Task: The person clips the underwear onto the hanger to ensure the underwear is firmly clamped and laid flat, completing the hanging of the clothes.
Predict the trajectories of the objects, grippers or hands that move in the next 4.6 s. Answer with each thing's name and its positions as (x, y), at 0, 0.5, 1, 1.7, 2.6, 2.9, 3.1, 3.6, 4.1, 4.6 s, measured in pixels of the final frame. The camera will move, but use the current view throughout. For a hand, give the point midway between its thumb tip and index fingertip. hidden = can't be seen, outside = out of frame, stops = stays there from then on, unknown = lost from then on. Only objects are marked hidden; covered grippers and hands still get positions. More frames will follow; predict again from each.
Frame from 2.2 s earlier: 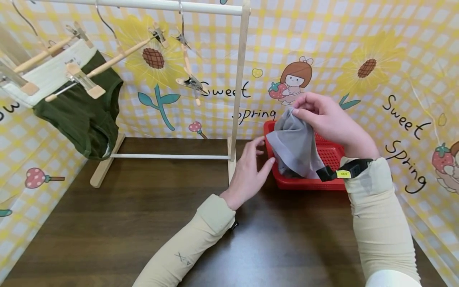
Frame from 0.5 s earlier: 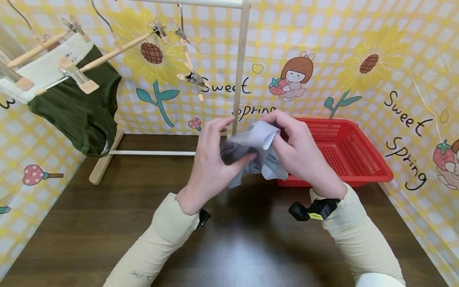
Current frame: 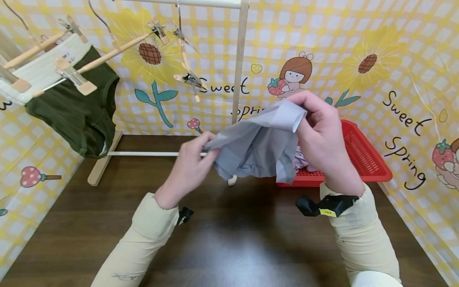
gray boxer briefs: (257, 145) (235, 145) (217, 170) (209, 192) (214, 202) (214, 204) (215, 205) (213, 202) (217, 199) (214, 219)
left hand: (213, 146) (169, 120) (137, 141) (123, 143) (179, 156) (189, 166) (198, 207) (193, 243) (182, 195) (192, 279)
right hand: (277, 109) (282, 109) (276, 131) (275, 152) (238, 164) (236, 168) (237, 189) (251, 239) (243, 208) (243, 243)

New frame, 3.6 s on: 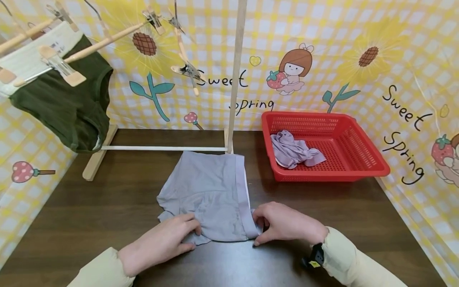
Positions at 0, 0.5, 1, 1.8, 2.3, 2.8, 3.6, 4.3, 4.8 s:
gray boxer briefs: (211, 198) (214, 195) (211, 215) (212, 218) (213, 218) (214, 219) (212, 214) (215, 217) (216, 215)
left hand: (190, 239) (179, 191) (189, 275) (188, 217) (188, 217) (185, 219) (237, 276) (216, 191) (198, 169)
right hand: (248, 235) (241, 204) (241, 238) (238, 208) (239, 203) (236, 204) (228, 178) (227, 176) (227, 173)

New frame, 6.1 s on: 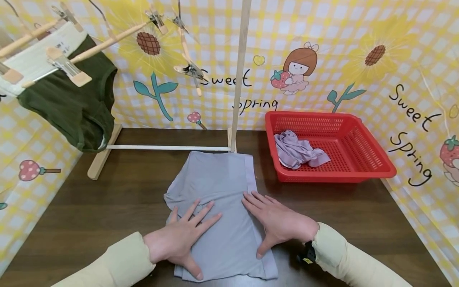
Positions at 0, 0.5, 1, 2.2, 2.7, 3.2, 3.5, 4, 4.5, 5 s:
wooden clip hanger: (105, 45) (105, 45) (105, 45) (105, 45) (105, 45) (109, 42) (111, 41) (111, 44) (102, 36) (88, 40)
left hand: (207, 241) (210, 223) (209, 193) (199, 178) (164, 121) unknown
right hand: (239, 226) (233, 193) (238, 129) (228, 84) stops

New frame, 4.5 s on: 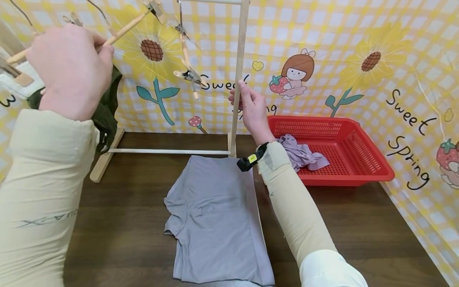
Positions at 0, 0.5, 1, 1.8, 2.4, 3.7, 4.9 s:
wooden clip hanger: (108, 43) (95, 47) (111, 73) (136, 124) (148, 139) (213, 171) (228, 176)
left hand: (98, 47) (86, 45) (102, 78) (127, 129) (137, 145) (198, 180) (197, 159)
right hand: (228, 89) (228, 89) (228, 89) (227, 88) (241, 86) (202, 159) (211, 157)

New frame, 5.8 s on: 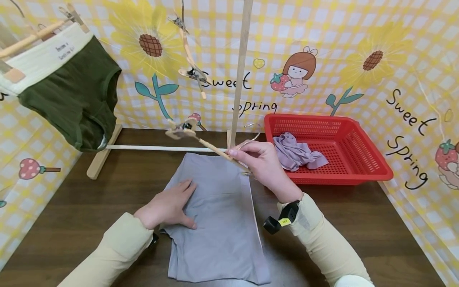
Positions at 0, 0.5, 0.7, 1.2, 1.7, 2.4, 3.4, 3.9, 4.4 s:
wooden clip hanger: (223, 155) (243, 163) (245, 168) (245, 195) (245, 205) (251, 206) stops
right hand: (222, 153) (235, 155) (238, 161) (241, 184) (243, 196) (260, 200) (267, 206) (248, 185) (245, 171)

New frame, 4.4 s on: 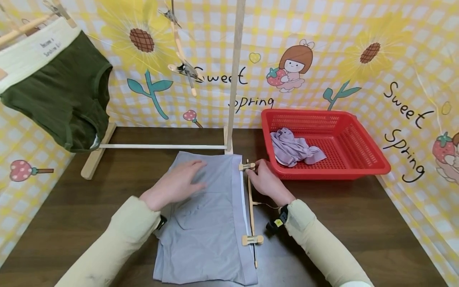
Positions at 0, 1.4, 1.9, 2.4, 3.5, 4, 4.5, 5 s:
left hand: (200, 174) (227, 160) (226, 160) (223, 165) (220, 157) (224, 158) (225, 158) (221, 159)

